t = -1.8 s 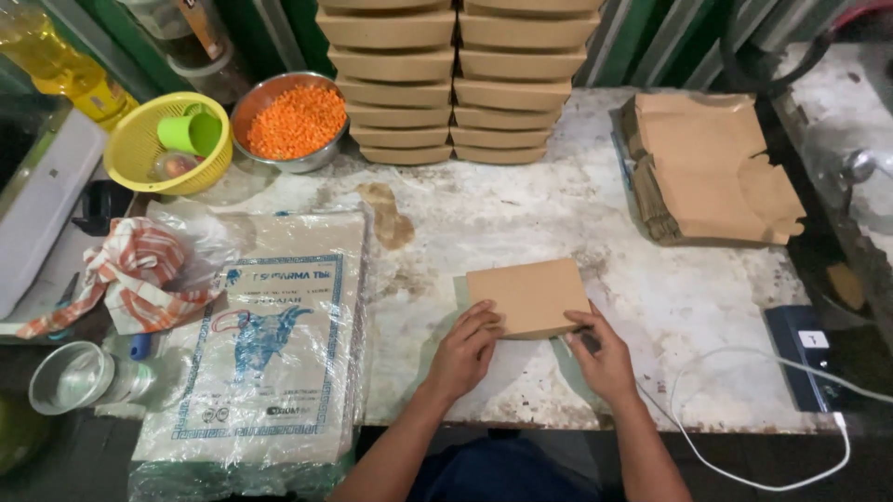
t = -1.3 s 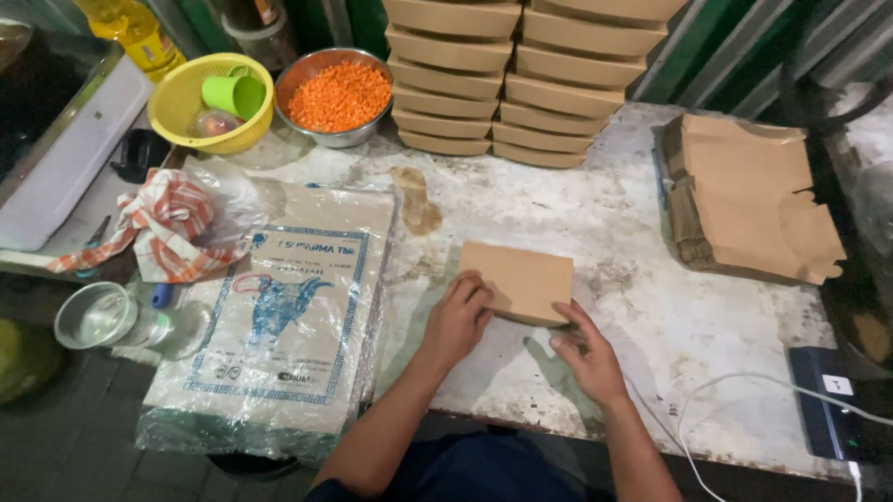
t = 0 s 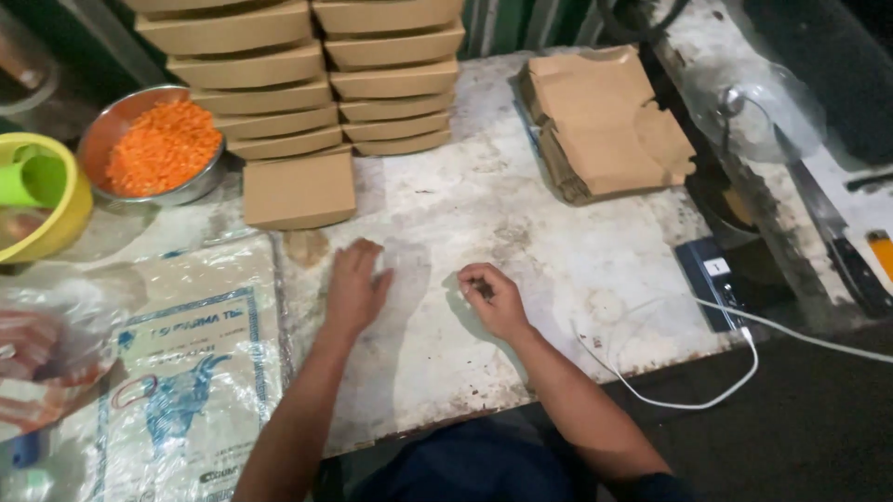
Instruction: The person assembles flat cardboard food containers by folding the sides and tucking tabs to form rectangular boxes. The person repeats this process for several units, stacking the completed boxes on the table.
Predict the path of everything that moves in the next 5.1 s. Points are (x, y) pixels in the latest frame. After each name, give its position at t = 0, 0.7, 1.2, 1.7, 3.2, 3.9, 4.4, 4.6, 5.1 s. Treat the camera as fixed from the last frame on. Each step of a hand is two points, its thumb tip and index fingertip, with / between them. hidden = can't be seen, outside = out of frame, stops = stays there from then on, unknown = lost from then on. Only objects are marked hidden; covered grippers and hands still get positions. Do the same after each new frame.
brown die-cut cardboard box blank: (610, 120) (601, 120) (605, 118) (521, 218) (493, 308) (489, 299) (469, 286) (467, 290) (467, 297)
left hand: (388, 275)/(383, 251) (418, 289)/(406, 268) (416, 287)/(406, 268) (408, 289)/(397, 265) (436, 385)/(414, 350) (443, 407)/(436, 400) (454, 422)/(450, 393) (447, 419)/(445, 385) (451, 405)/(445, 389)
right hand: (463, 284)/(461, 277) (581, 175)/(583, 175) (630, 148)/(628, 154) (593, 297)/(590, 308) (566, 313)/(577, 288) (558, 389)/(561, 381) (533, 399)/(530, 382) (538, 397)/(531, 384) (560, 377)/(575, 363)

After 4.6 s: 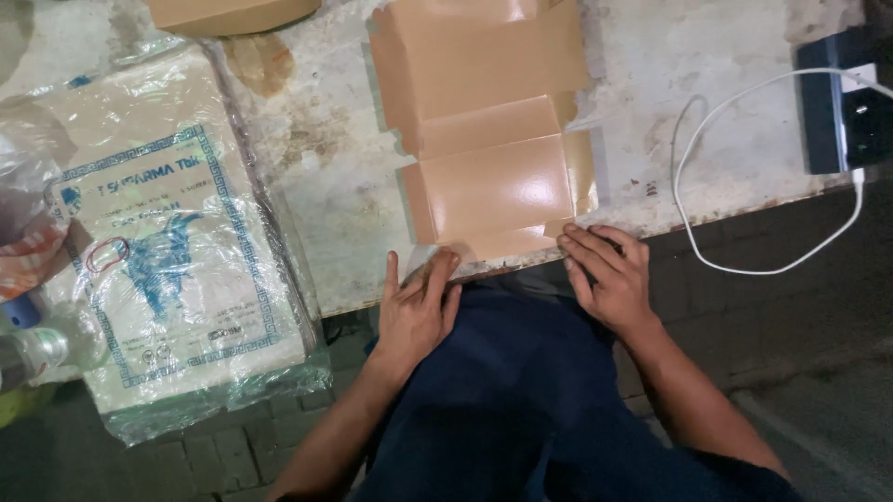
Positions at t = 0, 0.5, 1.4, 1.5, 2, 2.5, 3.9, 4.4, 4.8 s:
brown die-cut cardboard box blank: (487, 130) (488, 131) (483, 129) (483, 130) (476, 134) (472, 131) (456, 145) (435, 152) (439, 184)
left hand: (459, 282)/(455, 247) (464, 267)/(456, 252) (530, 228)/(532, 233) (534, 232)/(533, 234) (536, 244)/(539, 234) (529, 233)/(537, 228) (447, 292)/(443, 248) (503, 246)/(506, 235) (553, 219)/(560, 199)
right hand: (566, 255)/(559, 241) (595, 232)/(617, 215) (543, 242)/(554, 231) (543, 241)/(551, 231) (540, 237)/(552, 230) (543, 234)/(542, 230) (577, 227)/(579, 214) (567, 230)/(583, 214) (566, 234)/(582, 206)

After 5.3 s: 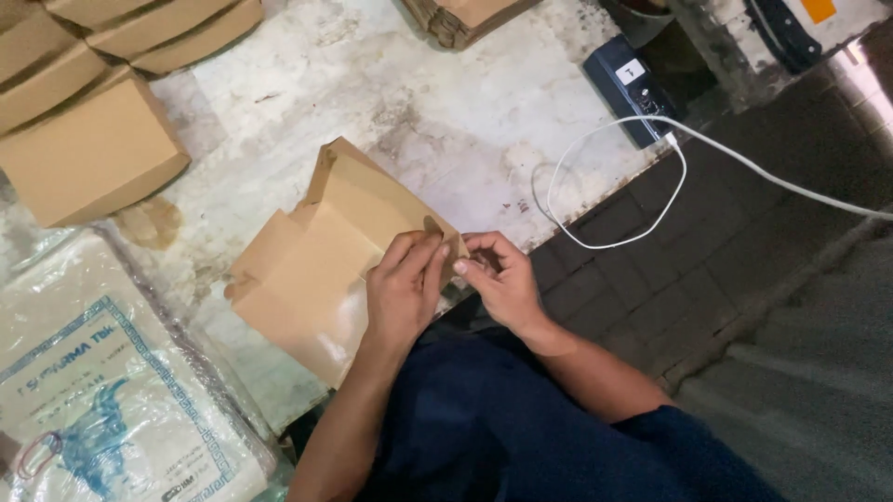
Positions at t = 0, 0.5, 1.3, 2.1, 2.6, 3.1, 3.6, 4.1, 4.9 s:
brown die-cut cardboard box blank: (342, 258) (342, 273) (346, 301) (344, 299) (344, 305) (341, 312) (354, 304) (348, 293) (391, 193)
left hand: (445, 248)/(447, 238) (444, 258)/(445, 253) (447, 283)/(445, 281) (444, 284)/(446, 282) (439, 290)/(444, 294) (432, 296)/(434, 285) (446, 280)/(449, 290) (450, 273)/(454, 264) (381, 309)/(385, 282)
right hand: (458, 263)/(466, 248) (453, 259)/(457, 260) (452, 274)/(459, 276) (447, 277)/(456, 279) (447, 281)/(457, 284) (448, 293)/(448, 287) (447, 288)/(467, 281) (470, 259)/(461, 272) outside

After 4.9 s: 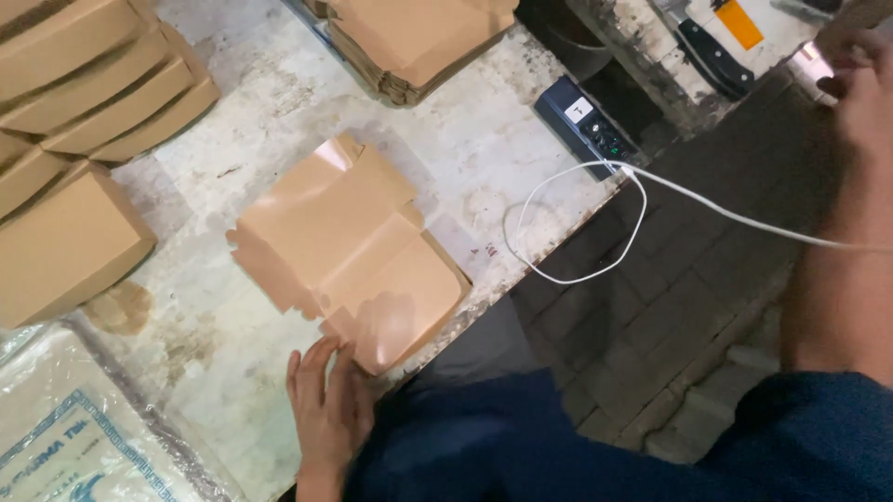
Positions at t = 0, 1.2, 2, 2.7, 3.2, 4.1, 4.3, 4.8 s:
brown die-cut cardboard box blank: (352, 254) (351, 248) (351, 248) (351, 248) (350, 248) (336, 263) (342, 259) (361, 253)
left hand: (351, 374)/(352, 347) (361, 373)/(328, 357) (363, 374)/(336, 360) (336, 362)/(311, 343) (426, 342)/(403, 328) (397, 341)/(380, 330) (391, 333)/(384, 320) (346, 355)/(334, 353)
right hand: (841, 78)/(844, 35) (781, 166)/(775, 163) (519, 325)/(512, 326) (523, 314)/(537, 316) (479, 259)/(478, 247) (423, 294)/(400, 280) (422, 296)/(408, 283) (394, 316)/(396, 314)

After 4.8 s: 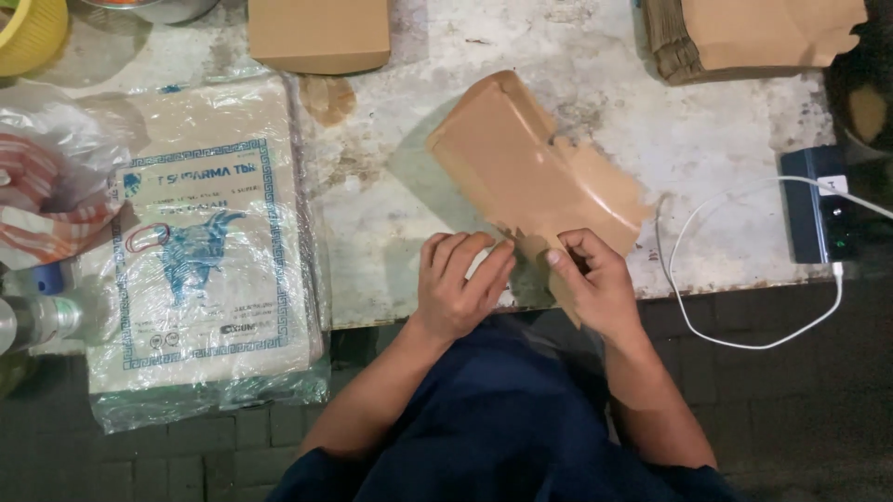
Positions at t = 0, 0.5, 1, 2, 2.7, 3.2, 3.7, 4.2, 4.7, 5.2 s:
brown die-cut cardboard box blank: (541, 184) (571, 207) (583, 209) (595, 216) (640, 188) (646, 221) (643, 228) (639, 219) (580, 176) (527, 148)
left hand: (513, 253)/(511, 245) (519, 252)/(526, 248) (514, 274)/(526, 263) (520, 293)/(540, 272) (565, 312)/(564, 291) (528, 270)/(517, 273) (538, 268)/(528, 266) (544, 270)/(537, 242) (518, 263)/(500, 219) (464, 218)/(449, 231)
right hand: (552, 252)/(552, 252) (543, 265)/(541, 260) (543, 267)/(545, 262) (545, 272)/(553, 244) (596, 251)/(602, 236) (594, 262)/(595, 236) (583, 269)/(590, 241) (571, 259)/(576, 234) (524, 289)/(525, 231) (529, 277)/(554, 233)

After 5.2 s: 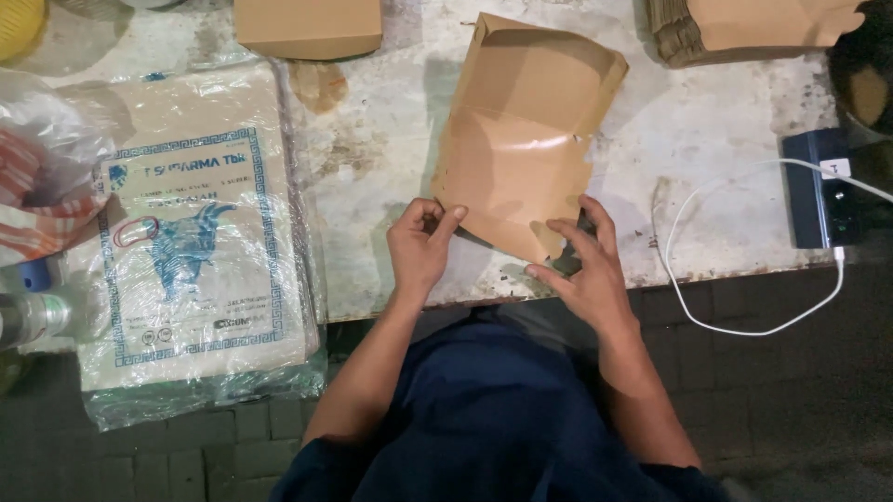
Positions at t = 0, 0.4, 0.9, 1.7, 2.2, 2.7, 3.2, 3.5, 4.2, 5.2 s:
brown die-cut cardboard box blank: (525, 137) (529, 130) (500, 134) (499, 124) (522, 128) (509, 126) (585, 160) (595, 209) stops
left hand: (461, 208)/(445, 222) (471, 217)/(463, 207) (469, 218)/(452, 222) (458, 208)/(402, 156) (449, 206)/(444, 174) (531, 251)/(534, 224) (509, 248)/(509, 236) (513, 262)/(518, 251) (511, 246)/(525, 228) (506, 234)/(526, 204)
right hand: (528, 267)/(552, 223) (538, 250)/(553, 226) (538, 232)/(543, 213) (548, 211)/(564, 193) (555, 215)/(576, 190) (549, 232)/(549, 211) (531, 227)/(537, 217) (532, 237)/(527, 231) (532, 234)/(527, 236) (512, 240)/(517, 228)

